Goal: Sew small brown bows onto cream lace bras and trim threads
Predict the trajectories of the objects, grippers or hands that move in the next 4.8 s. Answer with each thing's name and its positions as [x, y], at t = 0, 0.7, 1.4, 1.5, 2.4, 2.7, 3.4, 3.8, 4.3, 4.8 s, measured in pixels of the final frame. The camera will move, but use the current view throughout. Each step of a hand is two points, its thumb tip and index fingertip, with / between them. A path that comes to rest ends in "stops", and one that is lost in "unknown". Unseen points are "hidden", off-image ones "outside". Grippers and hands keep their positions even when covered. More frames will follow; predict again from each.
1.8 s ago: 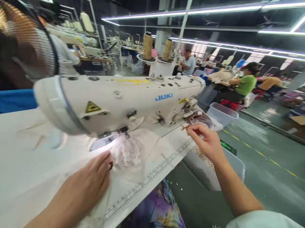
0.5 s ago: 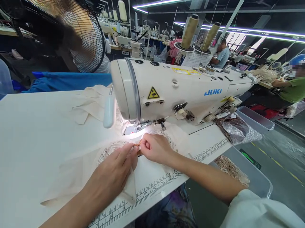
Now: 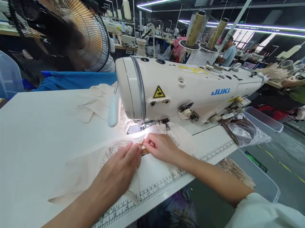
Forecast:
small brown bow: [142, 144] [141, 143] [142, 141] [141, 138] [143, 128] stops
cream lace bra: [126, 144] [127, 143] [128, 141] [128, 138] [131, 125] stops
left hand: [132, 161]/[144, 150] [131, 163]/[141, 151] [133, 158]/[142, 148] [133, 153]/[143, 146] [132, 140]/[142, 134] stops
right hand: [147, 143]/[149, 147] [150, 156]/[145, 144] [150, 152]/[147, 144] [150, 148]/[147, 140] [153, 134]/[148, 131] [153, 134]/[148, 132] [153, 134]/[147, 132] [153, 133]/[149, 132] [152, 133]/[148, 132] [149, 129]/[148, 128]

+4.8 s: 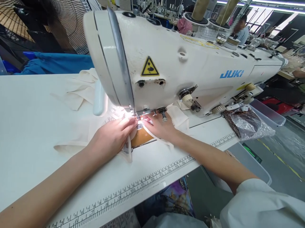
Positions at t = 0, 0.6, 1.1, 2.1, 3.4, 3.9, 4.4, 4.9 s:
right hand: [146, 119]/[144, 118] [145, 117]/[144, 120] [144, 115]/[146, 121] [149, 124]/[144, 120] stops

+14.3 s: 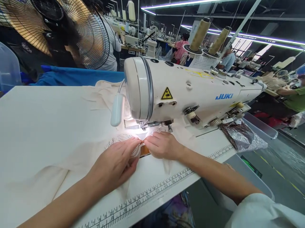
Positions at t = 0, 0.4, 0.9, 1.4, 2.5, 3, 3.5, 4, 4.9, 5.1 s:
small brown bow: [143, 141] [143, 141] [143, 141] [143, 141] [145, 139] [144, 132] [145, 130] [145, 129] hidden hidden
cream lace bra: [128, 138] [130, 137] [129, 137] [129, 137] [131, 136] [130, 129] [131, 127] stops
left hand: [135, 156]/[144, 142] [136, 158]/[145, 144] [137, 158]/[147, 143] [138, 157]/[145, 144] [138, 156]/[146, 144] [137, 149]/[144, 137] [137, 143]/[145, 134] stops
right hand: [150, 140]/[151, 145] [152, 140]/[151, 145] [153, 139]/[151, 144] [151, 140]/[150, 144] [152, 147]/[147, 145] [153, 140]/[148, 137] [153, 135]/[147, 132] [154, 135]/[148, 133] stops

